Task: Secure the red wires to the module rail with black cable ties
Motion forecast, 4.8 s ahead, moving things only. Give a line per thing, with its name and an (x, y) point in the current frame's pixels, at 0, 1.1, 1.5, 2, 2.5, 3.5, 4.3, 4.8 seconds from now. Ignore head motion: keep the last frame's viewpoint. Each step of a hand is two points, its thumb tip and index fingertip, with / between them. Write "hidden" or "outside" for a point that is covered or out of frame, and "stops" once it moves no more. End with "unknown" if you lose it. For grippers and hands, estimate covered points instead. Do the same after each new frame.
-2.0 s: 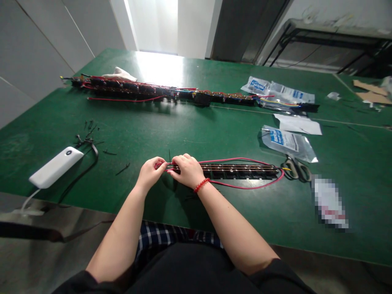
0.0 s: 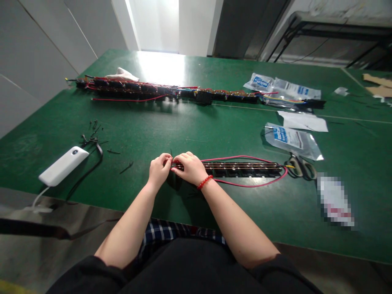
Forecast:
black cable tie: (171, 157) hidden hidden hidden (174, 156) (175, 149) stops
right hand: (173, 168)/(174, 162) (215, 175)/(221, 158) (214, 171)/(217, 163) (213, 171)/(216, 163) (214, 169)/(217, 161) (213, 170)/(217, 160) (212, 173)/(217, 160) (212, 170)/(217, 157)

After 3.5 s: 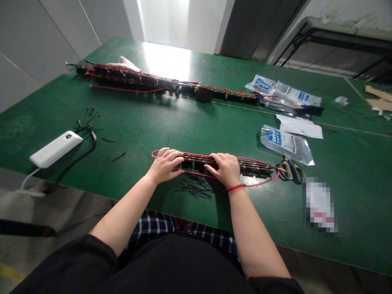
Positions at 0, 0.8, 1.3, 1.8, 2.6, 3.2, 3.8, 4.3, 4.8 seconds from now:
black cable tie: hidden hidden hidden hidden (195, 178) (189, 172) (177, 164) stops
left hand: (183, 169)/(185, 161) (180, 171)/(183, 168) (182, 174)/(182, 172) (181, 173)/(182, 173) (194, 178)/(196, 177) (189, 173)/(191, 173) (176, 164)/(177, 163) stops
right hand: (205, 165)/(210, 156) (204, 168)/(210, 155) (204, 165)/(210, 153) (204, 166)/(210, 153) (204, 165)/(210, 153) (204, 166)/(210, 153) (204, 166)/(211, 153) (205, 167)/(211, 151) (183, 170)/(177, 168)

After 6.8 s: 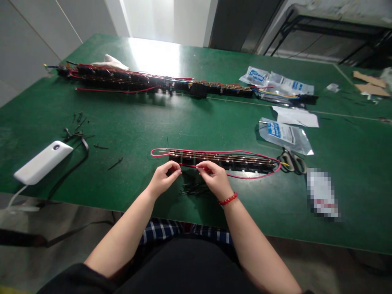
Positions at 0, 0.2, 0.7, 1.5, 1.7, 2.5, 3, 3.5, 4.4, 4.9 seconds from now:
black cable tie: (190, 167) (194, 167) (230, 175) stops
left hand: (180, 171)/(180, 171) (180, 171)/(181, 172) (182, 170)/(183, 171) (183, 170)/(183, 174) (183, 170)/(183, 174) (187, 174)/(187, 172) (187, 165)/(187, 162) (186, 160)/(184, 148) (183, 162)/(180, 155) (184, 163)/(181, 155)
right hand: (198, 168)/(196, 167) (203, 170)/(201, 168) (232, 174)/(233, 171) (237, 169)/(238, 168) (238, 168)/(239, 167) stops

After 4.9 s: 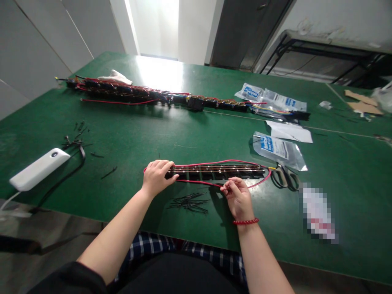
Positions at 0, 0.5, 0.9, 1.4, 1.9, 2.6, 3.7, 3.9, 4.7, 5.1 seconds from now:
black cable tie: (222, 188) (222, 188) (220, 188) (219, 182) (207, 172) (190, 168) (183, 171) (182, 171) (175, 172) (172, 172)
right hand: (229, 181)/(231, 180) (229, 181)/(231, 180) (229, 181)/(230, 180) (225, 174)/(227, 175) (211, 167)/(213, 167) (192, 171)/(192, 168) (185, 173)/(184, 172) (183, 172)/(183, 172) (177, 172)/(177, 173) (174, 172)/(173, 174)

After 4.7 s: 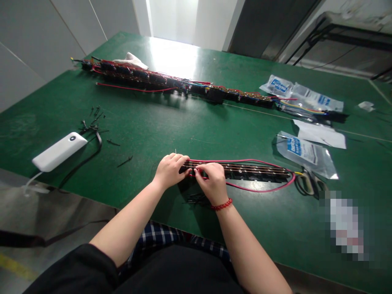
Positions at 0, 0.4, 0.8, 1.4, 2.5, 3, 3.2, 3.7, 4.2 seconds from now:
black cable tie: (194, 169) (191, 168) (191, 168) (189, 167) (192, 161) (193, 164) stops
left hand: (189, 169)/(189, 160) (190, 168)/(189, 160) (189, 168)/(189, 160) (188, 168)/(189, 160) (187, 165)/(192, 153) (189, 163)/(194, 159) (190, 163)/(195, 159) (192, 160)/(197, 160) (191, 160)/(196, 162)

